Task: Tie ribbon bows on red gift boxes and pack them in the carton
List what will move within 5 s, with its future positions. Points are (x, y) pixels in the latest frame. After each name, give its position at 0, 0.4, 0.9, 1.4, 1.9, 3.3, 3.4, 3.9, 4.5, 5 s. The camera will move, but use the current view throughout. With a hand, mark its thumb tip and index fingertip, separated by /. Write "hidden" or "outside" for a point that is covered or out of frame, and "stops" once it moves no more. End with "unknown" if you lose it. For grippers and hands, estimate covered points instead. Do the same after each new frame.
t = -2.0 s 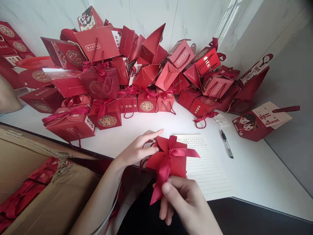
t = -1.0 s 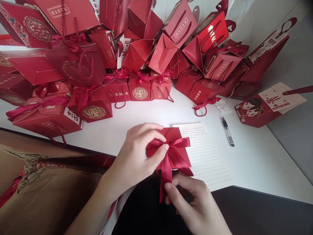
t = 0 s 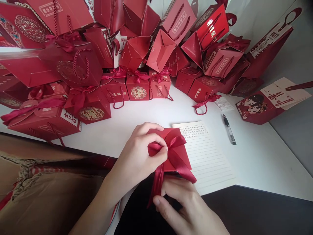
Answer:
left hand: (164, 147)/(167, 151) (163, 147)/(166, 150) (164, 147)/(166, 149) (164, 147)/(165, 150) (151, 132)/(142, 147) (150, 138)/(144, 153) (148, 137)/(144, 147) (166, 145)/(168, 149) stops
right hand: (155, 198)/(157, 212) (180, 190)/(181, 206) (186, 174)/(196, 195) (200, 171)/(206, 191) (177, 127)/(188, 146) (166, 176)/(153, 172) (171, 181)/(157, 176) (174, 202)/(160, 200) (162, 203)/(151, 200) (212, 187)/(202, 186)

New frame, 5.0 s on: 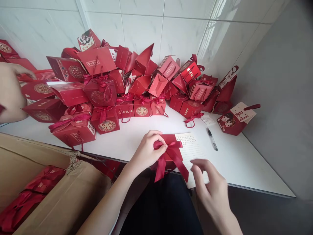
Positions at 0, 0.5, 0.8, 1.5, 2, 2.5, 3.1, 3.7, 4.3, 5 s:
left hand: (165, 145)/(165, 148) (163, 145)/(164, 148) (163, 146)/(164, 148) (164, 146)/(164, 149) (164, 146)/(165, 148) (167, 145)/(166, 148) (155, 139)/(148, 150) (152, 138)/(147, 151) (159, 142)/(161, 138) (165, 148)/(166, 149)
right hand: (193, 169)/(188, 172) (169, 185)/(168, 201) (156, 178)/(149, 188) (153, 173)/(146, 195) (187, 169)/(182, 184) (195, 144)/(199, 160) (176, 136)/(181, 148) (183, 141)/(182, 138) (167, 165)/(158, 162) (163, 172)/(155, 175)

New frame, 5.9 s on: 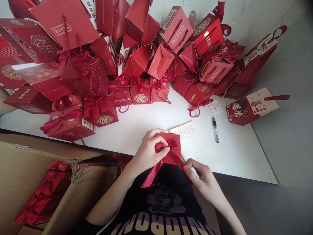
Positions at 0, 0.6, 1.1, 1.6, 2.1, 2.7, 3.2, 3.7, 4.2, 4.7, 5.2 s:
red gift box with ribbon bow: (168, 149) (167, 150) (168, 150) (168, 149) (169, 148) (169, 148) (169, 148) (168, 150) (169, 143) (174, 143) (153, 146)
left hand: (167, 147)/(167, 148) (162, 138)/(159, 138) (157, 141)/(155, 148) (157, 140)/(154, 148) (157, 139)/(152, 147) (168, 145)/(155, 142) (164, 150)/(157, 139) (160, 158)/(153, 153) (152, 175)/(147, 181) (159, 141)/(161, 135) (137, 154)/(135, 156)
right hand: (184, 165)/(190, 178) (174, 138)/(181, 147) (179, 142)/(180, 151) (182, 142)/(183, 149) (169, 166)/(159, 162) (164, 179)/(155, 178) (183, 176)/(188, 160) (171, 163)/(180, 131) (173, 153)/(182, 126) (176, 153)/(194, 130) (159, 157)/(170, 136)

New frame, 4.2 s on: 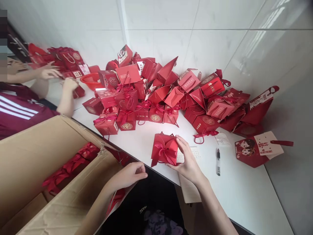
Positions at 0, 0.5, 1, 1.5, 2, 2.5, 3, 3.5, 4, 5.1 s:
red gift box with ribbon bow: (165, 149) (166, 146) (152, 144) (154, 143) (158, 145) (155, 143) (152, 146) (163, 139) (160, 127) (124, 145)
left hand: (147, 174)/(142, 177) (156, 141)/(159, 139) (141, 145)/(140, 146) (143, 143)/(143, 143) (138, 140)/(138, 144) (152, 156)/(155, 160) (150, 166)/(152, 170) (121, 138)/(120, 138) (91, 156)/(92, 157) (113, 139)/(111, 142)
right hand: (167, 161)/(176, 138) (168, 159)/(178, 139) (155, 157)/(162, 137) (157, 157)/(166, 139) (160, 157)/(171, 138) (156, 161)/(174, 140) (151, 169)/(178, 145) (164, 153)/(187, 133) (163, 132)/(140, 134) (130, 159)/(135, 133)

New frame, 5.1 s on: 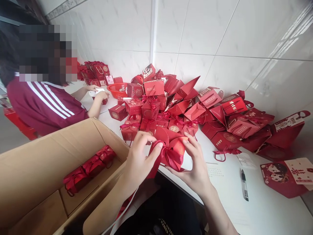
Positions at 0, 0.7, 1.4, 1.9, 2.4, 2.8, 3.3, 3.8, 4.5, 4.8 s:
red gift box with ribbon bow: (168, 149) (174, 152) (177, 154) (178, 148) (170, 151) (165, 153) (170, 153) (171, 155) (169, 155) (181, 145)
left hand: (159, 143)/(157, 145) (171, 166)/(177, 170) (178, 174)/(183, 180) (129, 141)/(128, 142) (121, 158)/(120, 159) (158, 150)/(152, 144) (168, 167)/(173, 173) (169, 175)/(176, 179) (155, 175)/(162, 177) (94, 178)/(96, 173)
right hand: (169, 164)/(183, 140) (173, 170)/(194, 144) (177, 173)/(201, 148) (196, 150)/(188, 138) (189, 151)/(174, 144) (166, 167)/(174, 149) (170, 170)/(179, 151) (170, 175)/(183, 154) (171, 174)/(183, 151) (193, 141)/(181, 139)

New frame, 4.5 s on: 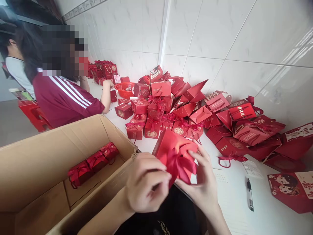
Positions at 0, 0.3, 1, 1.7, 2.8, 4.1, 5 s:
red gift box with ribbon bow: (175, 155) (185, 146) (118, 152) (69, 155) outside hidden (65, 170)
left hand: (161, 173)/(168, 175) (100, 171)/(102, 167) (108, 174)/(112, 131) (94, 172)/(83, 152) outside/(29, 128) unknown
right hand: (175, 174)/(188, 152) (198, 143)/(186, 141) (124, 169)/(129, 143) (86, 185)/(78, 184) (126, 163)/(127, 169) (128, 161)/(127, 168) (155, 164)/(152, 163)

